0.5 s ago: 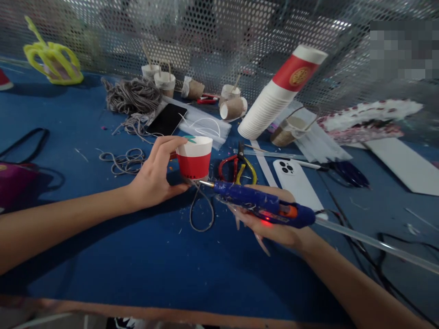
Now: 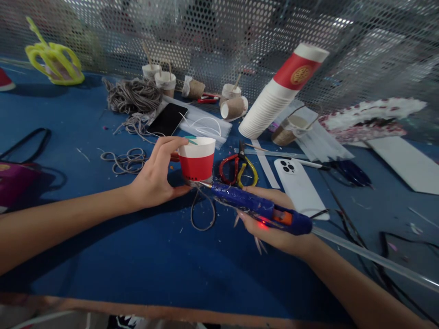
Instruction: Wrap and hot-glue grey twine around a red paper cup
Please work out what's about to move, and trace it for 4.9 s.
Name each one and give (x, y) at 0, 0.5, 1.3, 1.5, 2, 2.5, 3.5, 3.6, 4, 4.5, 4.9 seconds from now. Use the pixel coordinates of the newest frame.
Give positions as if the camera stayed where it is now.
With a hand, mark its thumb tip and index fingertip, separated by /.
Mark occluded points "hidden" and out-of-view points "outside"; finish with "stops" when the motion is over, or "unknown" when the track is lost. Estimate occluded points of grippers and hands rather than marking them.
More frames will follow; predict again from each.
blue hot glue gun: (259, 207) (257, 208) (257, 209) (258, 209) (261, 209) (265, 209) (268, 208) (269, 208) (269, 206) (271, 203) (273, 203)
left hand: (192, 182)/(191, 141) (192, 185)/(192, 143) (195, 185)/(194, 143) (194, 186)/(193, 144) (196, 188)/(191, 144) (195, 185)/(189, 145) (193, 184)/(186, 144) (193, 183)/(186, 144) (195, 186)/(184, 144) stops
right hand: (239, 212)/(242, 216) (238, 211)/(244, 216) (237, 215)/(247, 220) (238, 215)/(248, 219) (240, 215)/(250, 219) (243, 216)/(251, 220) (246, 210)/(251, 217) (247, 211)/(251, 217) (248, 209)/(257, 217) (249, 207)/(262, 215) (248, 209)/(264, 214)

